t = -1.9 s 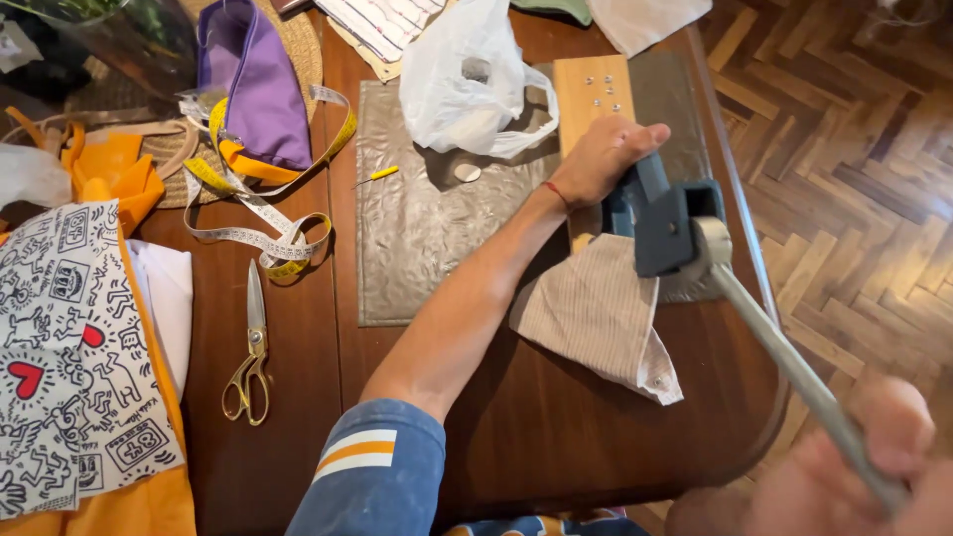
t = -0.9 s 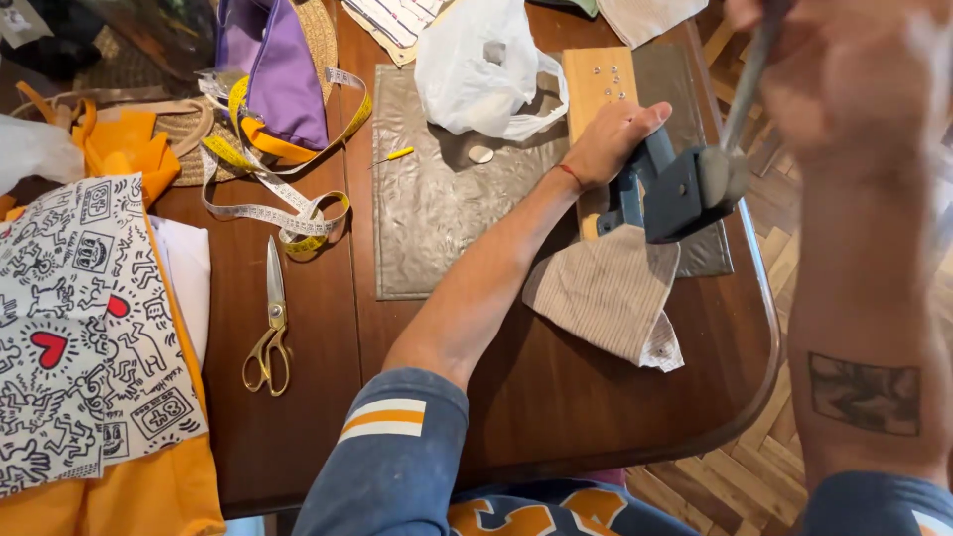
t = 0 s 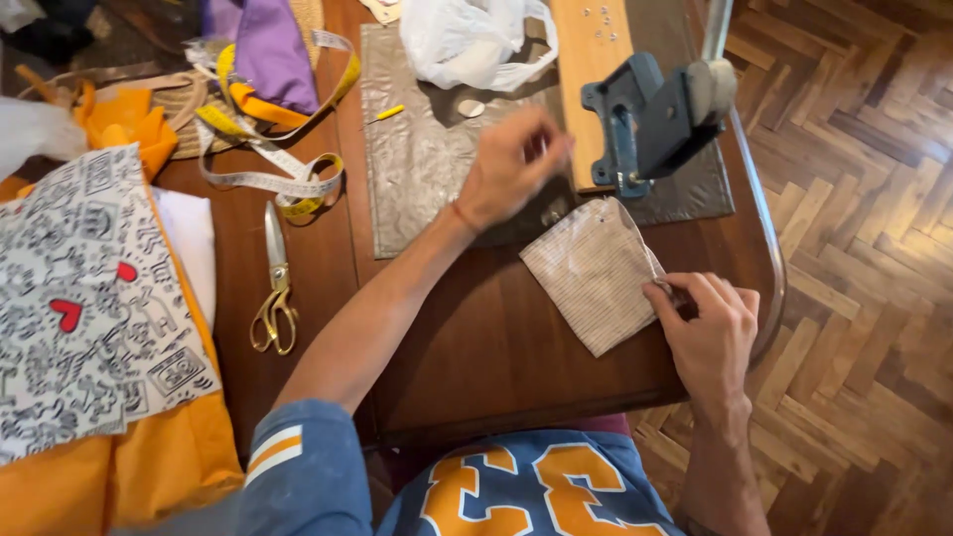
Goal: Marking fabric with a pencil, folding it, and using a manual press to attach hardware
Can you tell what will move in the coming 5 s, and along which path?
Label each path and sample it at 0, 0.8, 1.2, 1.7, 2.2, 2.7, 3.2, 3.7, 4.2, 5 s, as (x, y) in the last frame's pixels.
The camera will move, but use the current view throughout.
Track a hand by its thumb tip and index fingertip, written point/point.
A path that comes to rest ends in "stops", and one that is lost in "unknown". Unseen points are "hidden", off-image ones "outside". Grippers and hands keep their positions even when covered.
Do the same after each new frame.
beige ribbed fabric piece: (596, 272) (526, 289) (521, 287) (476, 264) (465, 262) (461, 260) (456, 283) (464, 287) (469, 295) (453, 323)
left hand: (575, 138)/(561, 144) (517, 318)/(517, 309) (510, 314)/(515, 308) (438, 228)/(449, 219) (431, 220)/(440, 221) (428, 209)/(437, 213) (439, 220)/(446, 227) (442, 227)/(449, 220) (454, 245)/(446, 229) (438, 272)/(443, 257)
right hand: (638, 287)/(660, 285) (536, 259)/(542, 273) (477, 46)/(455, 19) (502, 29)/(498, 45) (507, 39)/(509, 49) (453, 48)/(446, 43) (453, 237)/(457, 230) (460, 245)/(465, 233) (473, 229)/(505, 196) (458, 257)/(469, 253)

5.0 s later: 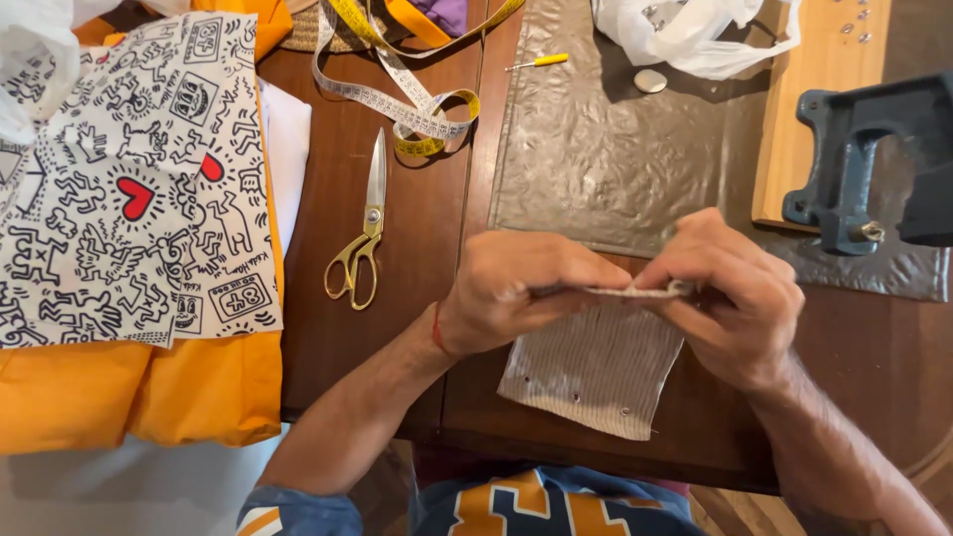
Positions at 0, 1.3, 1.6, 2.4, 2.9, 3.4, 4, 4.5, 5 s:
beige ribbed fabric piece: (593, 362) (632, 309) (637, 312) (668, 393) (783, 439) (760, 531) (744, 440) (777, 445) (812, 463)
small metal snap fastener: hidden (626, 350) (626, 349) (632, 365) (761, 462) hidden hidden hidden hidden
left hand: (608, 301)/(621, 285) (600, 357)/(619, 359) (610, 351)/(617, 357) (623, 382)/(623, 373) outside/(796, 523) outside (855, 432)/(836, 403) (855, 415)/(843, 388) (862, 426)/(848, 406)
right hand: (631, 286)/(643, 283) (673, 350)/(640, 346) (674, 334)/(635, 341) (635, 394)/(754, 388) (747, 446)/(758, 428) outside (827, 386)/(817, 394) (855, 403)/(859, 403) (873, 415)/(881, 415)

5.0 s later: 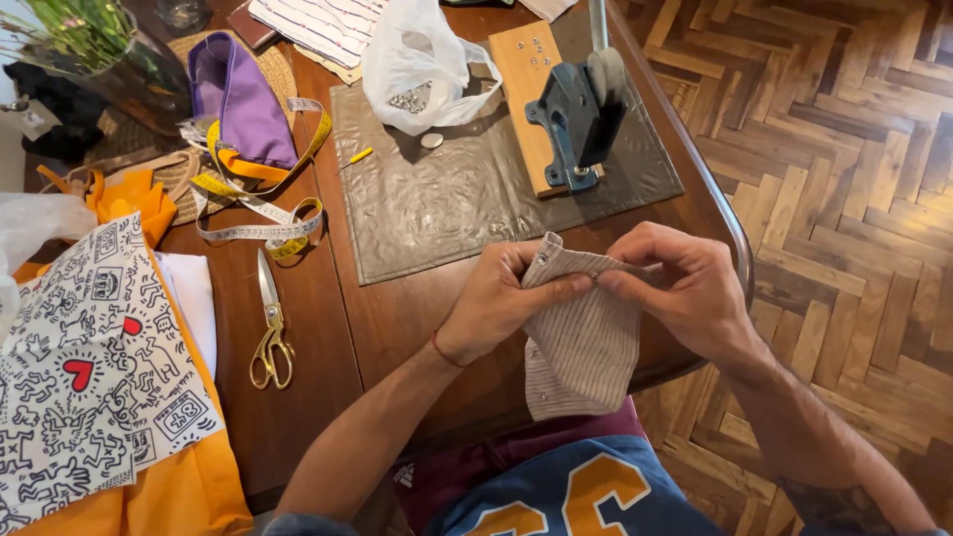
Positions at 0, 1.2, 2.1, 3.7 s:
beige ribbed fabric piece: (584, 328) (585, 339) (573, 350) (570, 251)
left hand: (592, 288)/(583, 280) (594, 287)/(577, 285) (593, 298)/(548, 304) (572, 179)/(564, 182)
right hand: (597, 278)/(606, 277) (604, 264)/(611, 274) (602, 266)/(608, 276) (593, 168)/(604, 182)

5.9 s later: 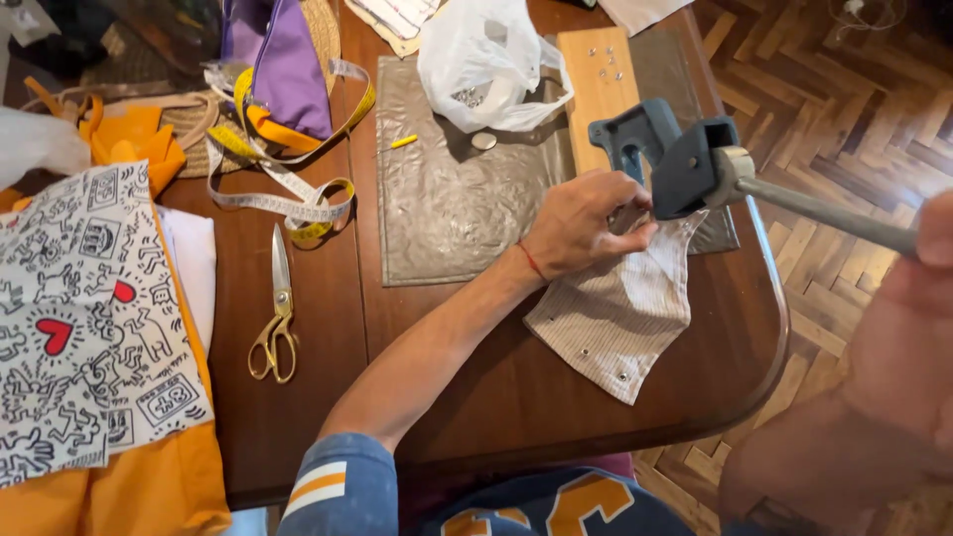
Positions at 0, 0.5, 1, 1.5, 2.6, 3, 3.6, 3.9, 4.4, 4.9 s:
beige ribbed fabric piece: (625, 305) (615, 307) (615, 307) (615, 307) (570, 305) (482, 290) (495, 318) (491, 323) (496, 351) (550, 370)
metal lever of the hand press: hidden hidden (759, 338) (799, 90) (755, 56) stops
left hand: (654, 226)/(642, 208) (669, 73)/(662, 111) (663, 83)/(643, 111) (665, 88)/(649, 109) (536, 262)/(535, 253) (434, 329)/(437, 329) (454, 297)/(406, 314) (452, 326)/(428, 320) (444, 373)/(444, 343) (508, 372)/(458, 278)

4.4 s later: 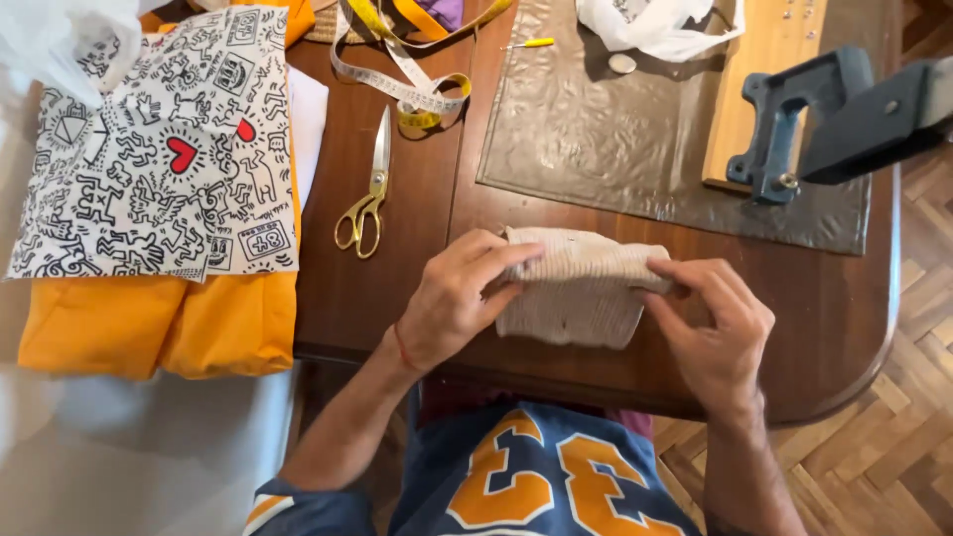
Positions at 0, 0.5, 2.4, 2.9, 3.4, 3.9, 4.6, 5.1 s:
beige ribbed fabric piece: (578, 283) (630, 313) outside hidden hidden hidden hidden hidden
white fabric piece with dark stripes: hidden hidden outside outside (556, 214) (543, 234) (553, 236) (553, 236)
small yellow-handled pointed tool: (535, 43) (535, 43) (535, 43) (535, 43) (535, 43) (537, 40) (539, 36) (592, 167)
left hand: (527, 286)/(540, 254) (602, 294)/(575, 192) outside outside (541, 124)/(538, 116) (514, 325)/(543, 289) (527, 320)/(546, 309) (524, 311)/(538, 305)
right hand: (641, 291)/(651, 265) (728, 288)/(736, 287) (641, 346)/(657, 324) (663, 305)/(672, 296) (595, 281)/(641, 201) (597, 316)/(574, 305) (547, 42)/(564, 28) (585, 169)/(588, 171)

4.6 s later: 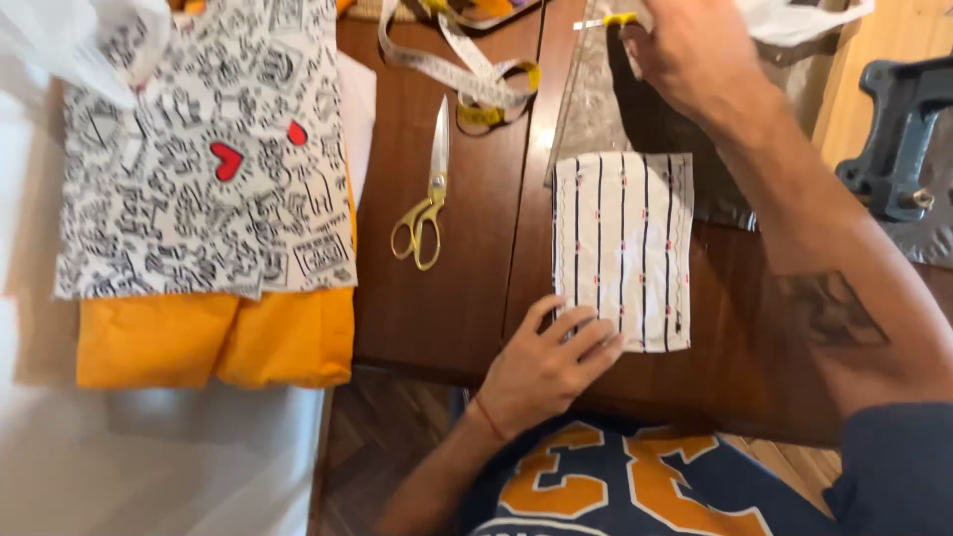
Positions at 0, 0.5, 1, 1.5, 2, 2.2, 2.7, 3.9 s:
small yellow-handled pointed tool: (614, 19) (680, 184) (654, 345) (664, 347) (646, 340) (641, 344) (640, 340) hidden
left hand: (600, 350)/(620, 338) (597, 340)/(611, 333) (610, 337)/(596, 337) (598, 336)/(539, 269) (603, 321)/(567, 301) (596, 315)/(542, 240) (597, 307)/(550, 256) (588, 314)/(532, 250)
right hand: (621, 26)/(641, 8) (664, 181)/(669, 185) (629, 334)/(643, 330) (647, 337)/(649, 335) (634, 338)/(634, 328) (630, 339)/(635, 335) (622, 325)/(626, 326) (614, 318)/(612, 316)

